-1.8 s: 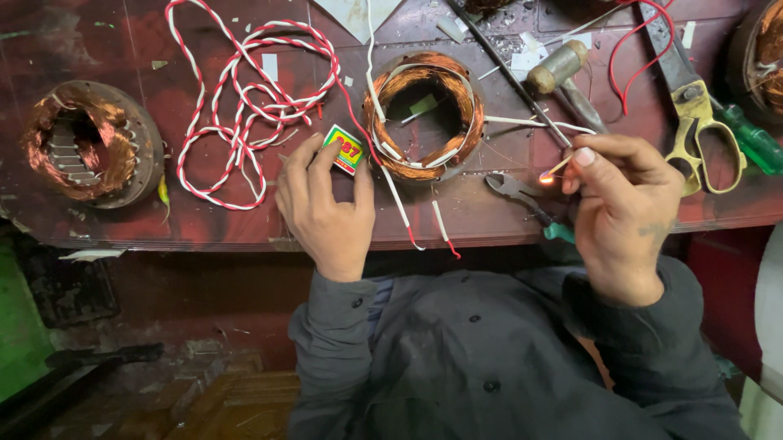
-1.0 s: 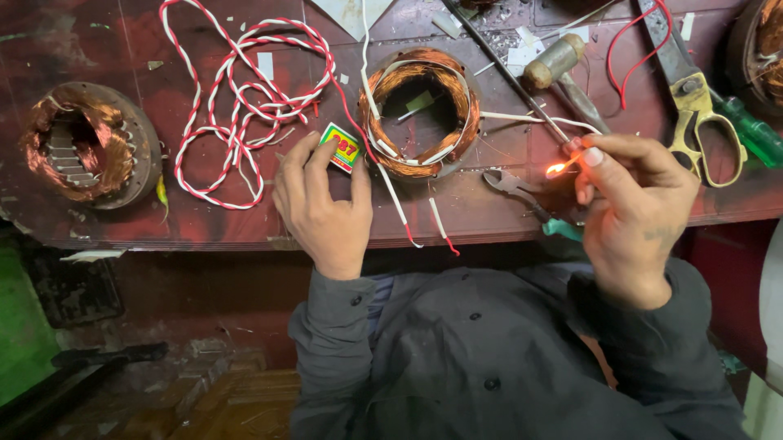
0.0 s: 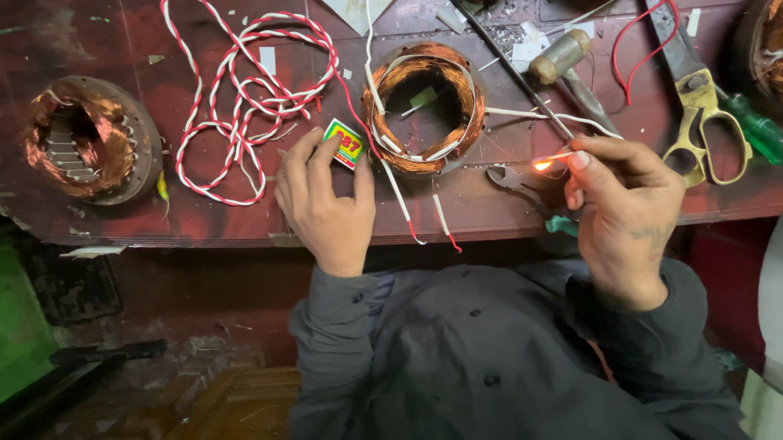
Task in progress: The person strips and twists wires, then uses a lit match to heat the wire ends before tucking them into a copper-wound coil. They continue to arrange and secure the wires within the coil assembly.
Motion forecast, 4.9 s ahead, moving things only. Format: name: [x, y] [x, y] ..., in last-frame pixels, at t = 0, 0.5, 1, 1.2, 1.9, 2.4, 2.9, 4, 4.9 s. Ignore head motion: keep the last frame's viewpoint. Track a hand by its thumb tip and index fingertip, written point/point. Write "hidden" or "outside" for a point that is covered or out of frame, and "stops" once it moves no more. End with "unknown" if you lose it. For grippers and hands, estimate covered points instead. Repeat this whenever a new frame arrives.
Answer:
wooden matchstick: [555, 158] [546, 162] [583, 176] hidden hidden hidden hidden hidden hidden
cutting pliers with teal handle: [519, 186] [519, 186] [519, 186] [519, 186] [519, 186] [519, 186] [519, 186] [519, 186] [547, 193]
left hand: [363, 159]/[335, 139] [363, 159]/[335, 138] [363, 160]/[335, 142] [366, 163]/[339, 149] [522, 146]/[537, 124] [502, 127]/[523, 113] [500, 129]/[521, 114] [499, 130]/[516, 121] [522, 178]/[494, 123]
right hand: [581, 158]/[581, 143] [565, 165]/[569, 150] [611, 183]/[618, 176] [661, 350]/[690, 368] [545, 151]/[552, 135] [543, 125]/[552, 118] [598, 129]/[609, 120] [555, 169]/[556, 176] [553, 210]/[577, 202]

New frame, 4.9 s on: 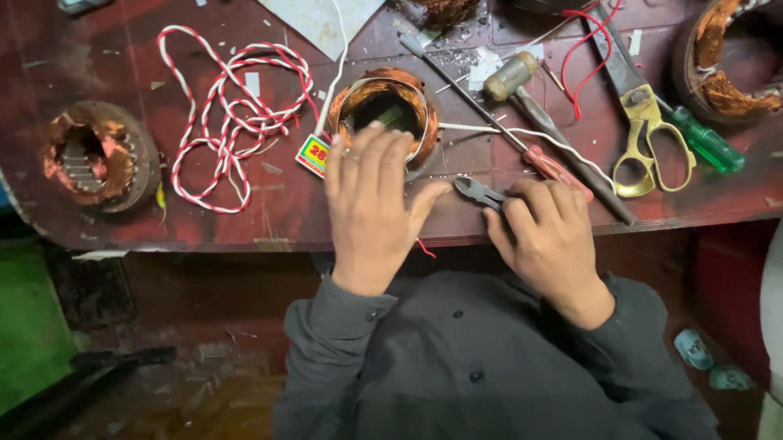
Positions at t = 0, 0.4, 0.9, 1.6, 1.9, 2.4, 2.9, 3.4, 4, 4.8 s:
cutting pliers with teal handle: [488, 198] [662, 188] [660, 125] [633, 114] stops
red wire with white sleeve: [321, 136] [321, 136] [321, 136] [321, 136] [321, 136] [321, 136] [310, 239] [363, 207] [352, 196] [350, 190]
left hand: [446, 182]/[409, 134] [437, 193]/[424, 150] [313, 147]/[302, 126] [288, 157]/[295, 132] [316, 207]/[336, 186] [349, 218]/[361, 199] [381, 233]/[407, 218] [442, 209]/[468, 181] [451, 204]/[457, 191] [453, 201]/[452, 191]
right hand: [489, 213]/[507, 206] [662, 217]/[678, 231] [658, 169]/[674, 177] [631, 176]/[629, 164] [543, 188]/[544, 177] [472, 229]/[483, 215] [489, 222]/[495, 214] [497, 215]/[504, 214] [492, 196]/[496, 189] [481, 178]/[486, 172]

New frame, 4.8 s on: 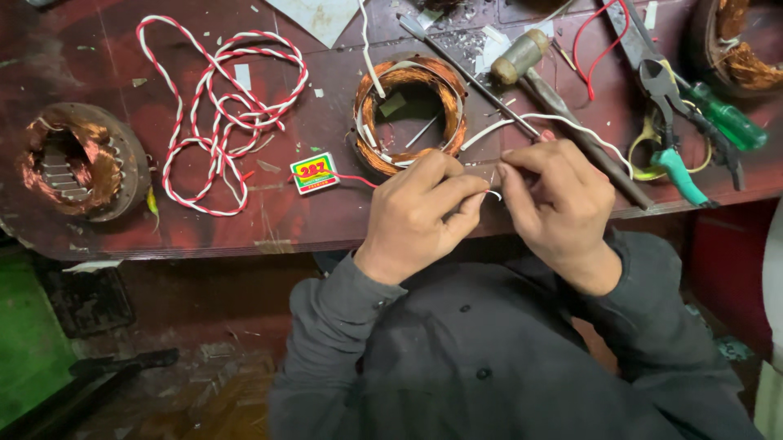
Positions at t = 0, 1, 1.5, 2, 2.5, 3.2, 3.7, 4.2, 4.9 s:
left hand: [481, 192]/[481, 182] [480, 189]/[481, 179] [479, 187]/[479, 178] [471, 186]/[471, 178] [469, 188]/[469, 177] [470, 184]/[467, 176] [471, 187]/[470, 176] [470, 194]/[469, 183] [471, 186]/[470, 175]
right hand: [507, 166]/[514, 160] [495, 201]/[499, 194] [505, 185]/[514, 181] [509, 174]/[514, 173] [502, 181]/[507, 176] [495, 200]/[501, 192] [512, 183]/[485, 199] [504, 189]/[501, 185] [511, 185]/[518, 168]

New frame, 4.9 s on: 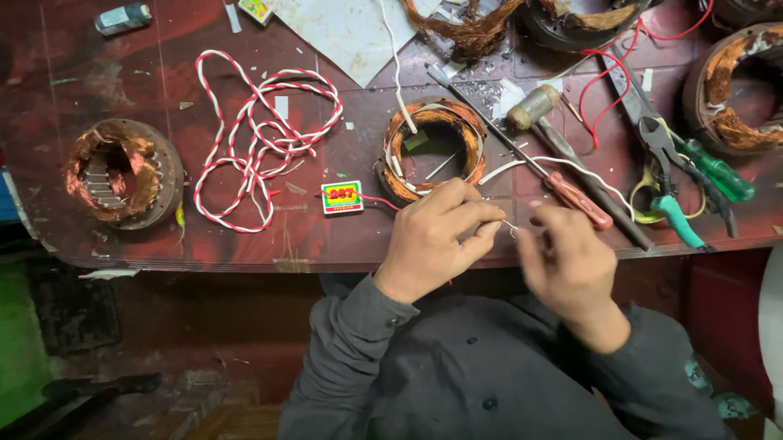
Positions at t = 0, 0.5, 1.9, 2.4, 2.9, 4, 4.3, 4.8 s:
left hand: [495, 223]/[495, 213] [495, 222]/[498, 212] [502, 213]/[507, 198] [512, 213]/[513, 198] [509, 221]/[510, 208] [508, 217]/[505, 204] [505, 212]/[505, 201] [505, 211]/[502, 200]
right hand: [530, 224]/[536, 210] [519, 235]/[541, 216] [517, 214]/[498, 206] [522, 208]/[521, 207] [523, 222]/[515, 217] [524, 211]/[522, 209] [526, 201]/[517, 222] [527, 193]/[518, 225]

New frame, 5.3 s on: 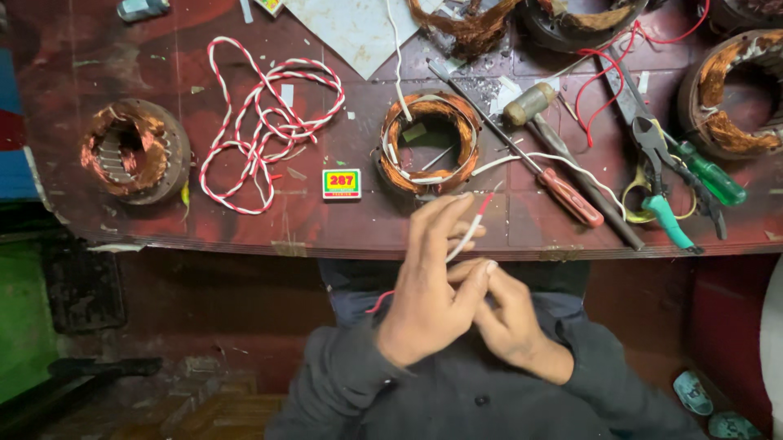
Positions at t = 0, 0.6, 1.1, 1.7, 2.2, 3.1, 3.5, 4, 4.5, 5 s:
red wire with white sleeve: [445, 259] [543, 259] [531, 260] [515, 246] [508, 246] [457, 206] [459, 214] [458, 231] stops
left hand: [485, 264]/[464, 196] [504, 257]/[510, 229] [496, 222]/[500, 211] [500, 218]/[517, 212] [485, 206]/[505, 195] [447, 264]/[430, 202] [428, 271]/[420, 216] [309, 191]/[307, 169] [322, 158]/[301, 136] [320, 168]/[291, 141]
right hand: [471, 293]/[462, 280] [516, 274]/[544, 262] [538, 265]/[552, 260] [537, 256]/[548, 253] [532, 266]/[546, 255] [449, 217]/[453, 205] [450, 225]/[457, 217] [476, 229]/[483, 205] [589, 201]/[599, 187] [577, 205]/[586, 196]

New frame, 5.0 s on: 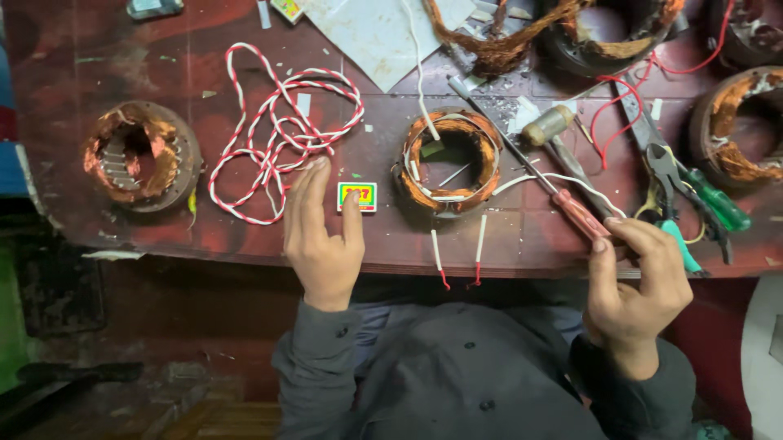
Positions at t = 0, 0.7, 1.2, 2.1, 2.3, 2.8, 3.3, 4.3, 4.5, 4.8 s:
white wire with white sleeve: [418, 64] [412, 69] [325, 189] [497, 273] [541, 254] hidden hidden hidden hidden hidden
left hand: [349, 188]/[323, 161] [402, 102]/[422, 90] [365, 201]/[377, 176] [423, 275]/[416, 260] [380, 211]/[363, 183] [373, 160]/[366, 134] [383, 144]/[381, 105] [377, 142]/[376, 117] stops
right hand: [604, 234]/[615, 227] [580, 246]/[587, 238] [558, 236]/[566, 231] [480, 284]/[473, 274] [519, 262]/[522, 247] [453, 230]/[462, 192] [397, 171]/[404, 151] [392, 156]/[402, 154] [388, 160]/[401, 156] [393, 164]/[402, 156]

